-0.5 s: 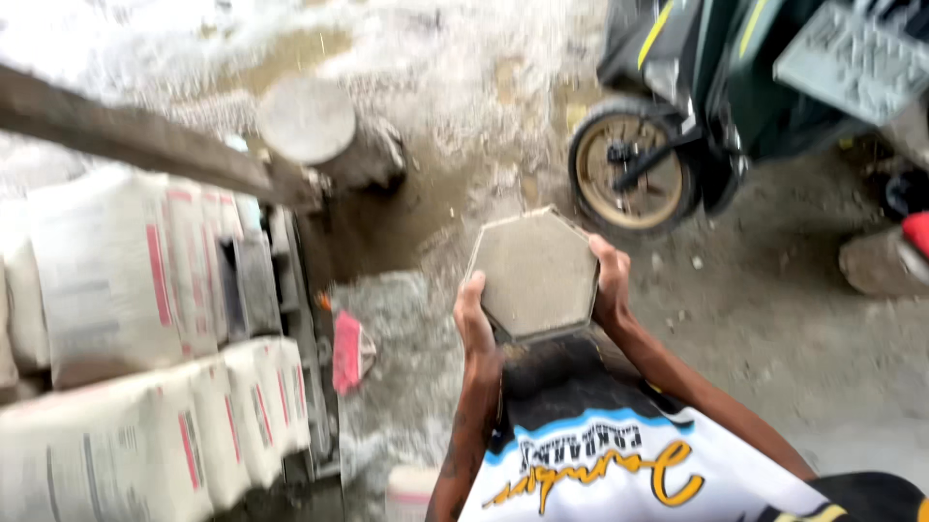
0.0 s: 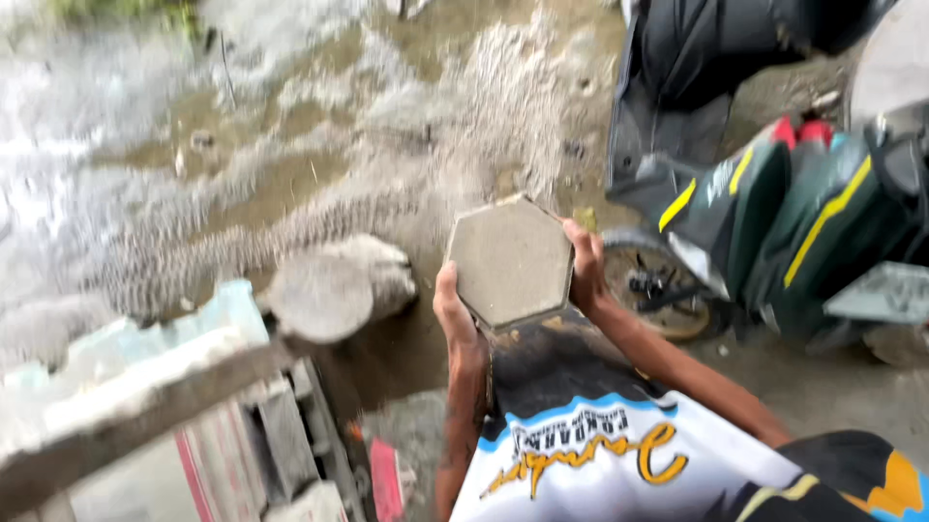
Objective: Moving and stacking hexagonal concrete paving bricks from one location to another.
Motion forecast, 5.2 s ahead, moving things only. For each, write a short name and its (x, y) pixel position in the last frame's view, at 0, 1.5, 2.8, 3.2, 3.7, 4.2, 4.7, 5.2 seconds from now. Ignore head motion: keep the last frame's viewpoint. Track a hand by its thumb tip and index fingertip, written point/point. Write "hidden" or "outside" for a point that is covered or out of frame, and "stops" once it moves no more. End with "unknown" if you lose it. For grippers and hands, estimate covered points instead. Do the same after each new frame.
gray hexagonal concrete paving brick: (509, 262) outside outside outside outside outside hidden hidden
left hand: (455, 263)/(470, 259) outside outside outside outside outside unknown
right hand: (561, 225)/(539, 231) outside outside outside outside outside unknown

